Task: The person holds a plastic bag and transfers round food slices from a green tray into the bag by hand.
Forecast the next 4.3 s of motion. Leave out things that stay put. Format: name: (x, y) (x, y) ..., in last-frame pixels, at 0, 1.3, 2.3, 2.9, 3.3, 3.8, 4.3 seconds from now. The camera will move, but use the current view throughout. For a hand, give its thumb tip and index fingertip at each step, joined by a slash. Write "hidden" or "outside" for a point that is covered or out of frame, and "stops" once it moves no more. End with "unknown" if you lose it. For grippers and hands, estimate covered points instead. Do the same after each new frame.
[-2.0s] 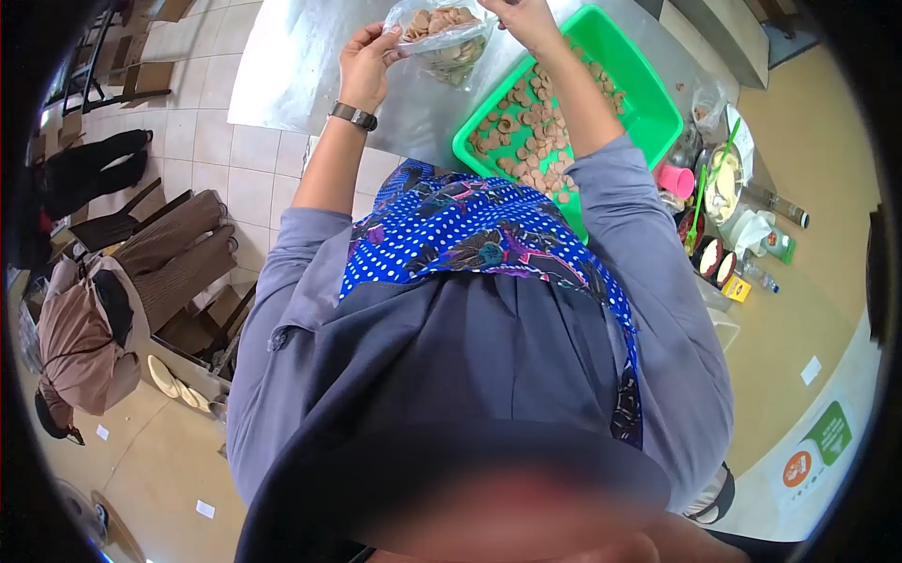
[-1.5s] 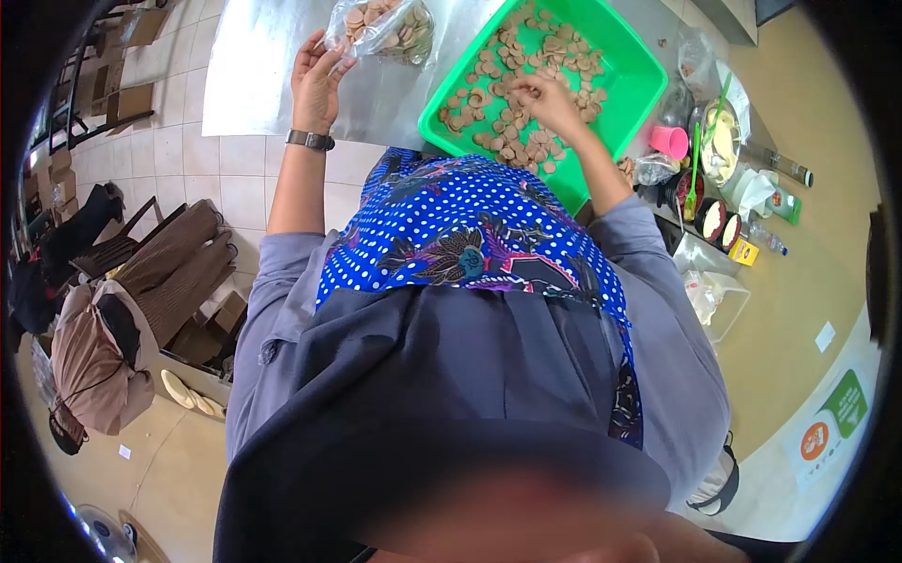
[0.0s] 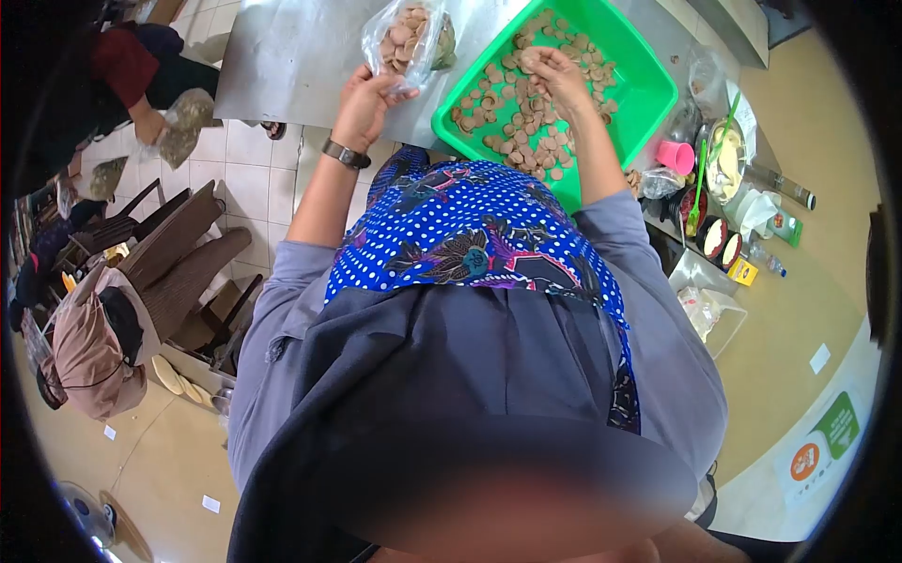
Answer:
handful of round brown slices: (533, 59) (518, 147) (572, 108) (548, 125) (547, 124) (546, 122) (549, 136)
left hand: (396, 76)/(393, 66) (397, 95)/(391, 90) (399, 92)/(393, 83) (405, 92)/(398, 83) stops
right hand: (523, 62)/(525, 56) (524, 157)/(519, 148) (565, 106)/(565, 99) (536, 129)/(540, 127) (517, 142)/(513, 130) (552, 127)/(555, 119) (546, 139)/(552, 130)

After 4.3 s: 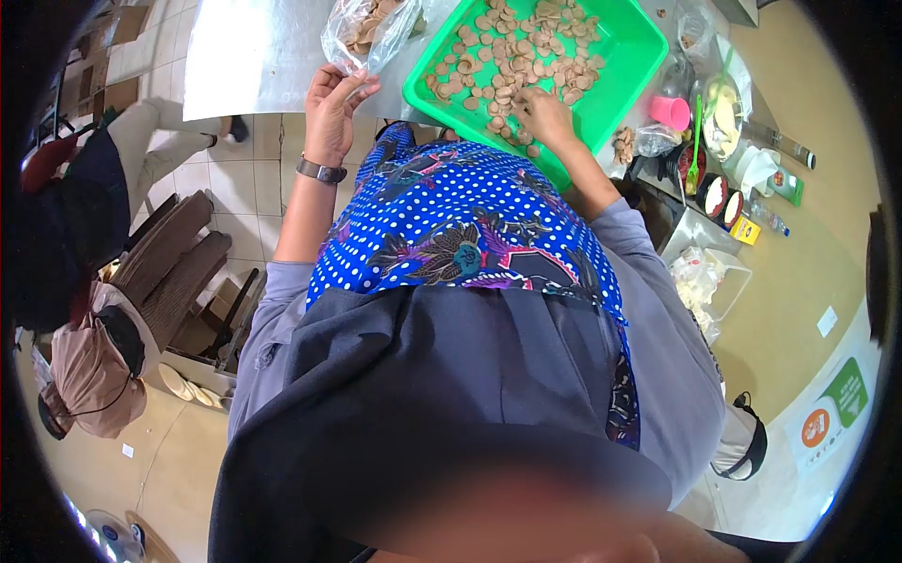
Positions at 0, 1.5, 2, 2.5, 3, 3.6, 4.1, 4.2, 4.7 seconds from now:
handful of round brown slices: (520, 104) (546, 69) (539, 53) (362, 19) hidden hidden hidden hidden hidden
left hand: (358, 74)/(352, 67) (360, 74)/(352, 67) (357, 75)/(350, 66) (359, 62)/(338, 41) (345, 59)/(327, 35) (344, 66)/(326, 46) (344, 78)/(329, 59) stops
right hand: (517, 107)/(523, 97) (544, 63)/(547, 65) (532, 47)/(535, 36) (367, 21)/(354, 8) (584, 41)/(588, 39) (569, 79)/(565, 62) (568, 80)/(565, 68) (568, 76)/(566, 65) (558, 74)/(559, 62)

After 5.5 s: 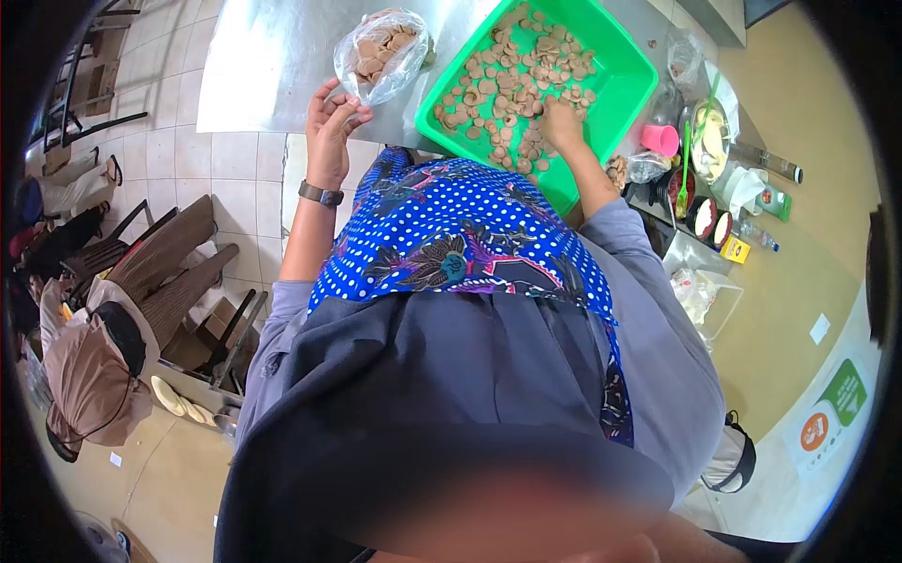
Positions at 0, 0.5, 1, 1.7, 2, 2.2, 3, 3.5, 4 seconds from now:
handful of round brown slices: hidden hidden hidden hidden hidden (560, 39) (550, 40) (544, 42) (536, 51)
left hand: (352, 102)/(339, 82) (352, 54)/(350, 52) (330, 43)/(328, 33) (356, 96)/(352, 90) (354, 98)/(351, 91) (347, 101)/(346, 94) (343, 108)/(342, 100) stops
right hand: (542, 117)/(547, 104) (529, 80)/(524, 78) (478, 24)/(476, 14) (565, 68)/(568, 69) (550, 44)/(545, 40) (561, 34)/(555, 29) (517, 18)/(521, 3) (549, 31)/(540, 33) (545, 46)/(531, 36)

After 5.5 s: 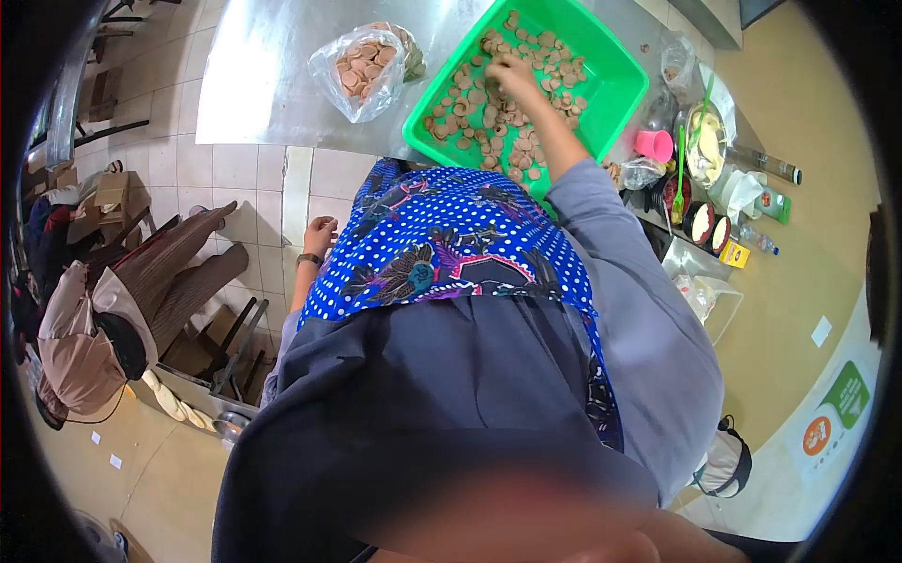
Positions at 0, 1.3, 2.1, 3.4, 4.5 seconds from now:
handful of round brown slices: (493, 77) (499, 90) (529, 100) (454, 69) hidden
left hand: (336, 220)/(334, 218) (338, 209)/(337, 207) (337, 212)/(335, 209) (335, 215)/(333, 212) (338, 196)/(336, 194)
right hand: (498, 75)/(490, 61) (498, 95)/(499, 86) (527, 101)/(533, 101) (441, 44)/(431, 57) (564, 93)/(566, 85)

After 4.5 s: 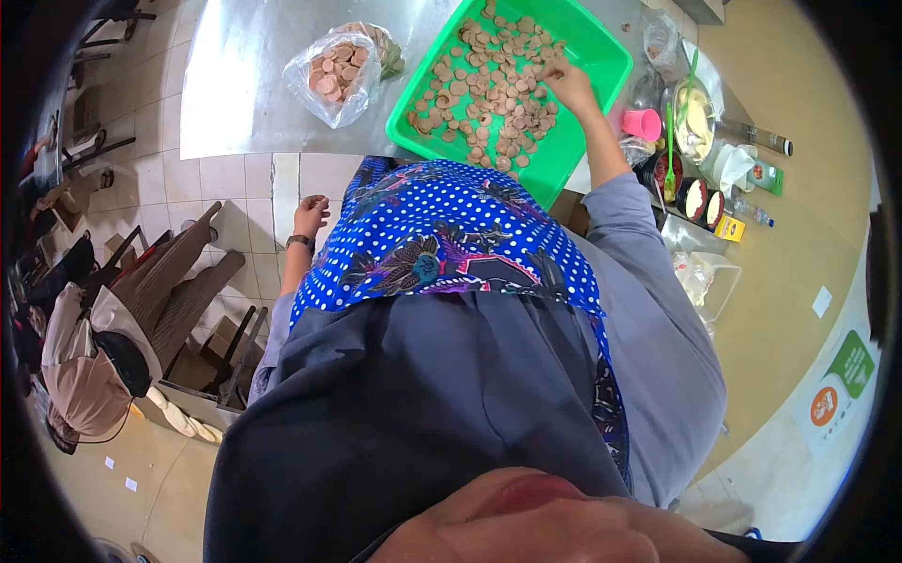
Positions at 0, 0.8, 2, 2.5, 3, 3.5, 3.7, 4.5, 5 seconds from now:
handful of round brown slices: (547, 73) (527, 110) hidden hidden (541, 103) (397, 126) (355, 123) (245, 72) hidden
left hand: (326, 198)/(324, 196) (328, 205)/(326, 203) (356, 177)/(353, 174) (473, 161)/(471, 156) (365, 181)/(362, 179) (391, 89)/(411, 106) (353, 94)/(365, 107) (226, 68)/(235, 52) (266, 108)/(247, 103)
right hand: (547, 77)/(548, 68) (530, 115)/(524, 101) (537, 122)/(533, 114) (526, 128)/(523, 119) (548, 101)/(540, 89) (423, 138)/(412, 129) (462, 82)/(456, 75) (417, 61)/(410, 30) (415, 49)/(413, 29)

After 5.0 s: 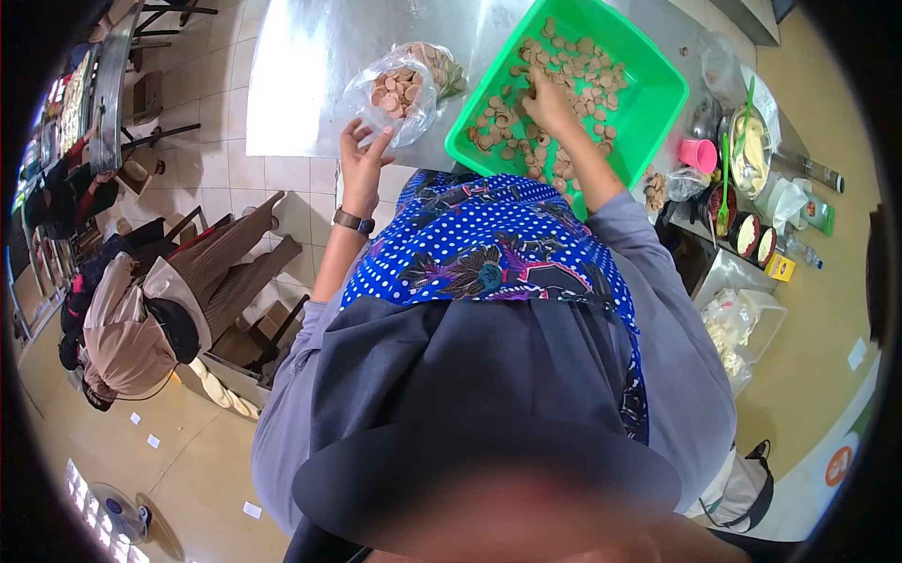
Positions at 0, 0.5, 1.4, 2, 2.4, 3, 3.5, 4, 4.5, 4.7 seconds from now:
clear plastic bag of food slices: (402, 91) (409, 81) (420, 82) (428, 81) stops
handful of round brown slices: (526, 96) (419, 96) hidden hidden hidden hidden hidden hidden hidden hidden
handful of round brown slices: hidden hidden hidden hidden (591, 110) (559, 132) (550, 126) (555, 123) (592, 114) (606, 119)
left hand: (391, 132)/(361, 120) (408, 124)/(401, 125) (400, 110)/(381, 106) (408, 113)/(379, 79) (371, 116)/(357, 90) (380, 139)/(377, 123) (422, 164)/(421, 150) stops
right hand: (528, 96)/(525, 75) (423, 88)/(413, 78) (496, 73)/(484, 57) (588, 125)/(598, 113) (590, 118)/(593, 108) (555, 137)/(560, 130) (546, 131)/(552, 117) (551, 131)/(553, 124) (585, 116)/(592, 108) (611, 113)/(600, 107)

